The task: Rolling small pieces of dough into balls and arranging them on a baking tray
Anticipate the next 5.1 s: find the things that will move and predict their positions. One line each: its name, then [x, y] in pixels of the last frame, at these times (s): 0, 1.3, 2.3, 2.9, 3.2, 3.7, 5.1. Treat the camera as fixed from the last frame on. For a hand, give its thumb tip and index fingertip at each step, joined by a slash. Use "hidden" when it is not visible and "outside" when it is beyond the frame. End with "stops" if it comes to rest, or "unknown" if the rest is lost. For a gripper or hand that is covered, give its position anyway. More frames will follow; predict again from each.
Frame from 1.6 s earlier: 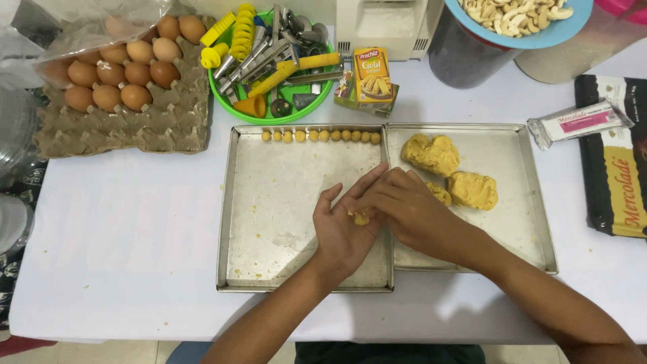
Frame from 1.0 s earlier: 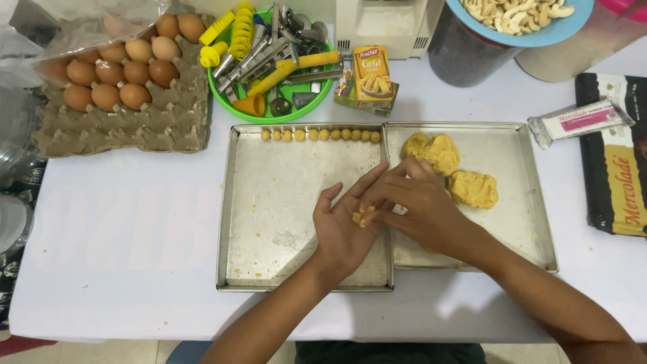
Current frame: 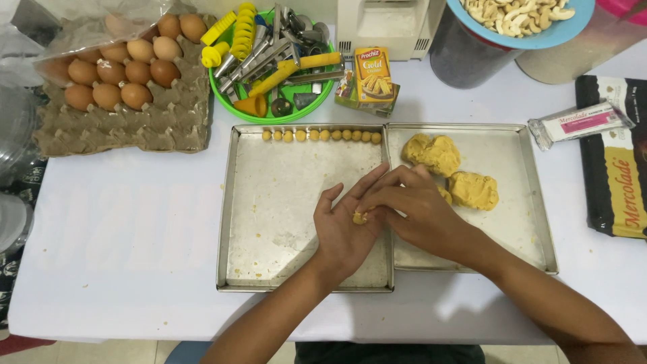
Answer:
right hand: [363, 210]/[361, 209] [362, 219]/[365, 211] [359, 218]/[355, 211] [374, 206]/[366, 202] [404, 192]/[399, 186] [425, 211]/[423, 217] [439, 193]/[441, 194]

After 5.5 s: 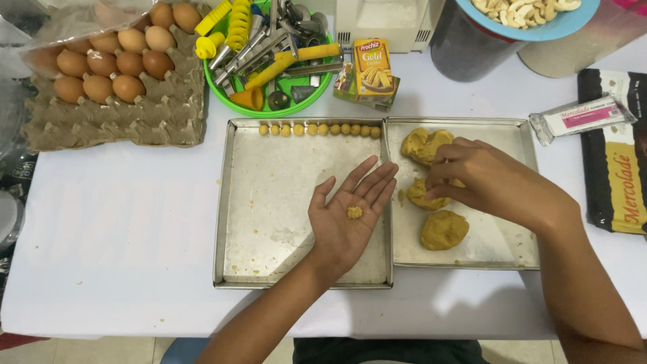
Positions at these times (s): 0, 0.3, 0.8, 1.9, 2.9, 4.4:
left hand: [336, 179]/[375, 160] [338, 179]/[376, 161] [342, 175]/[399, 160] [329, 178]/[379, 159] [321, 176]/[366, 154] [319, 173]/[371, 152]
right hand: [430, 196]/[431, 196] [402, 210]/[399, 211] [360, 220]/[347, 227] [358, 212]/[356, 197] [352, 220]/[347, 216] [372, 235]/[358, 222]

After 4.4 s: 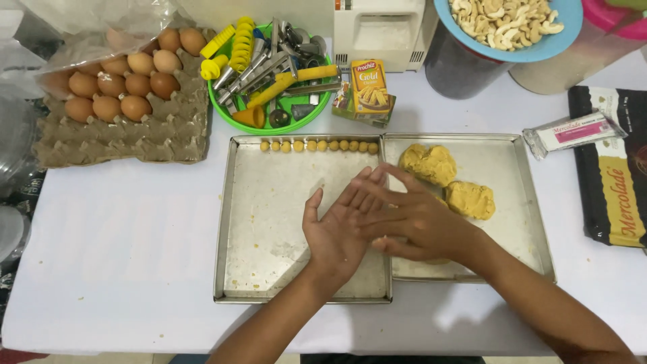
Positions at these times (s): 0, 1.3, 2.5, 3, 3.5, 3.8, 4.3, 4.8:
small yellow dough ball: hidden hidden [357, 215] [366, 226] [356, 231] [359, 232] stops
left hand: [319, 187]/[370, 166] [328, 190]/[383, 176] [328, 185]/[389, 176] [323, 184]/[389, 174] [326, 186]/[386, 177] [328, 186]/[393, 179] stops
right hand: [371, 248]/[357, 234] [376, 296]/[347, 232] [374, 273]/[347, 200] [403, 288]/[362, 243] [386, 222]/[373, 189] [375, 231]/[351, 233] [372, 234]/[365, 234] [373, 239]/[359, 234]

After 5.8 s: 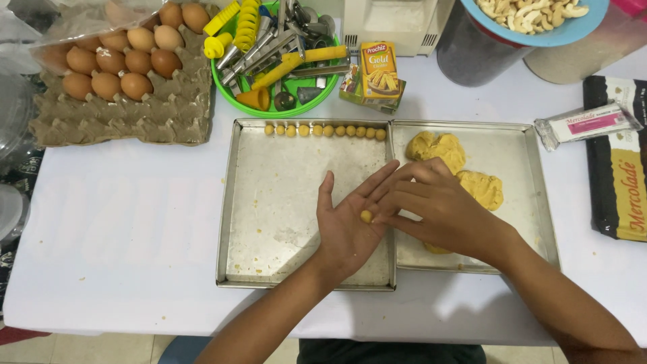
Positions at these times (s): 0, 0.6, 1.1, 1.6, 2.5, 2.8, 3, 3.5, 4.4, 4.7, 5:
left hand: [332, 170]/[396, 162] [333, 169]/[398, 163] [333, 170]/[399, 163] [332, 170]/[398, 164] [331, 169]/[399, 164] [329, 170]/[397, 160] [329, 170]/[397, 161] [313, 168]/[391, 156] [303, 169]/[384, 152] [309, 172]/[390, 158] [312, 170]/[389, 158]
right hand: [378, 215]/[378, 217] [377, 213]/[374, 212] [377, 221]/[370, 218] [378, 217]/[380, 220] [380, 225]/[377, 206] [404, 257]/[377, 224] [384, 288]/[343, 213] [407, 284]/[358, 224] [386, 323]/[343, 236] [383, 309]/[342, 223] [373, 243]/[356, 201]

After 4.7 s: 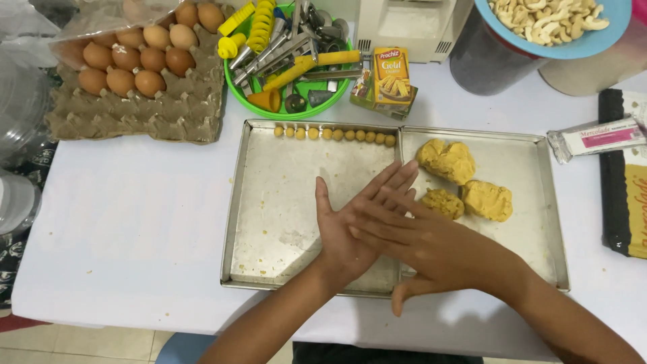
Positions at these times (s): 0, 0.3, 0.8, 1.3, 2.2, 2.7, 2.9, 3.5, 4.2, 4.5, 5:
small yellow dough ball: hidden [371, 216] [373, 216] [285, 142] [272, 134] [266, 130] stops
left hand: [318, 175]/[400, 164] [322, 173]/[399, 163] [326, 172]/[402, 164] [325, 171]/[383, 161] [339, 183]/[376, 168] [340, 181]/[377, 165] [342, 184]/[377, 166] [340, 183]/[378, 168] [335, 180]/[378, 169] [337, 178]/[379, 172] [332, 180]/[378, 172]
right hand: [389, 316]/[350, 227] [381, 249]/[365, 206] [375, 223]/[379, 211] [282, 146]/[284, 142] [274, 125]/[264, 127] [297, 119]/[273, 124] [340, 123]/[311, 124] [411, 215]/[412, 204] [436, 183]/[436, 177] [463, 195]/[435, 201] [428, 206]/[435, 202]

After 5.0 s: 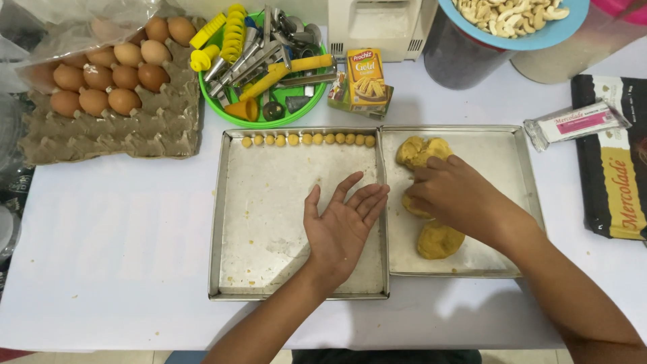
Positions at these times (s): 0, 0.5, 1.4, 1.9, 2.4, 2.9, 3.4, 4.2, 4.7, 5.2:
small yellow dough piece: hidden hidden [381, 198] [348, 222] [350, 222] [349, 221] [345, 219] stops
left hand: [315, 186]/[360, 175] [313, 186]/[358, 177] [313, 185]/[352, 175] [329, 190]/[379, 168] [328, 193]/[376, 170] [330, 191]/[377, 169] [324, 194]/[365, 166] [331, 189]/[362, 174] stops
right hand: [414, 205]/[420, 201] [418, 200]/[419, 196] [386, 195]/[383, 190] [362, 221]/[346, 220] [368, 216]/[356, 216] [365, 219]/[353, 214] [401, 184]/[390, 175] [435, 191]/[418, 190] [437, 208]/[421, 195] [438, 204]/[436, 207]

